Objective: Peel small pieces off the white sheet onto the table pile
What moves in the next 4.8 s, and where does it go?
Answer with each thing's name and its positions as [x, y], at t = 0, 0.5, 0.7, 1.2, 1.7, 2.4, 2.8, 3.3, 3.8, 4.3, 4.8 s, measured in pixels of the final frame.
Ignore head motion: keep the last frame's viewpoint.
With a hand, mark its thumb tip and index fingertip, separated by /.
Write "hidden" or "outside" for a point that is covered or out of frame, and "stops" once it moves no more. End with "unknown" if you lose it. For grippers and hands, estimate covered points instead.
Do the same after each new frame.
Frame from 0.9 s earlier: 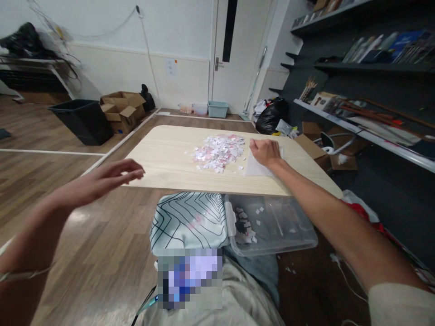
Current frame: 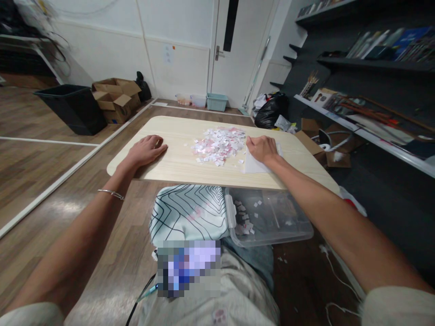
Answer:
white paper sheet: [258, 160] [260, 174] [261, 175] [269, 166] [259, 168] [260, 180] [272, 177] [256, 168] [254, 179] [293, 180] [273, 166]
right hand: [247, 137]/[249, 144] [245, 149]/[248, 156] [247, 151]/[250, 159] [264, 146]/[265, 154] [250, 148]/[251, 157] [247, 155]/[249, 167] [260, 152]/[260, 164] [246, 146]/[247, 153] [237, 153]/[242, 163] [285, 156]/[285, 169] [263, 147]/[267, 153]

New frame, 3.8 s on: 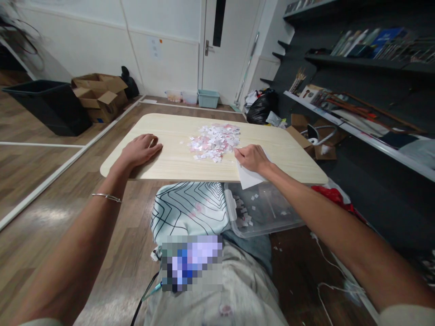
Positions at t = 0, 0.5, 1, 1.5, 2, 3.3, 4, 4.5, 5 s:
white paper sheet: [251, 174] [287, 173] [268, 161] [255, 155] [249, 167] [273, 168] [272, 166] [262, 151] [254, 152]
left hand: [161, 146]/[159, 143] [162, 145]/[159, 143] [161, 146]/[158, 143] [161, 146]/[159, 143] [162, 146]/[159, 143] [165, 277]/[168, 262] [180, 253]/[175, 256] [178, 252]/[183, 252] [170, 247]/[177, 239]
right hand: [234, 149]/[239, 160] [279, 151]/[279, 163] [258, 143]/[262, 149] [252, 129]/[253, 137] [234, 142]/[239, 152] [259, 152]/[265, 155] [259, 152]/[264, 152] [255, 137]/[261, 135] [244, 135]/[249, 136]

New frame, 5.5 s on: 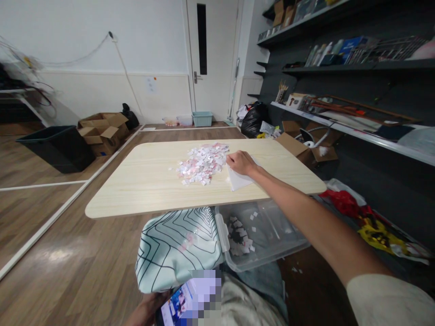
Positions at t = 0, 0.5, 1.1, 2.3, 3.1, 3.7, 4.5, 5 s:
white paper sheet: [240, 176] [251, 176] [249, 184] [243, 176] [245, 178] [246, 176] [244, 177] [242, 185]
right hand: [225, 162]/[228, 159] [237, 164]/[240, 161] [231, 170]/[236, 169] [231, 164]/[235, 162] [230, 161]/[235, 164] [236, 154]/[236, 163] [234, 154]/[236, 160] [226, 159]/[232, 172]

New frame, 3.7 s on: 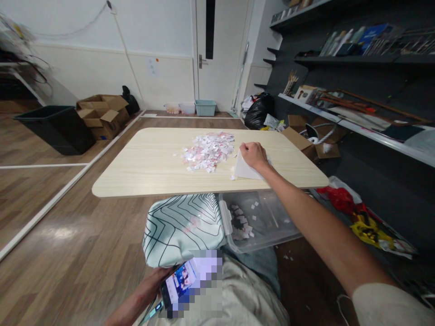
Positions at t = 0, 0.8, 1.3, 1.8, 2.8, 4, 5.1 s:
white paper sheet: [249, 167] [248, 168] [247, 175] [256, 170] [284, 173] [272, 175] [273, 174]
right hand: [241, 144]/[241, 153] [240, 144]/[240, 151] [232, 149]/[237, 161] [245, 146]/[246, 155] [277, 154]/[277, 162] [263, 154]/[263, 163] [263, 154]/[263, 162]

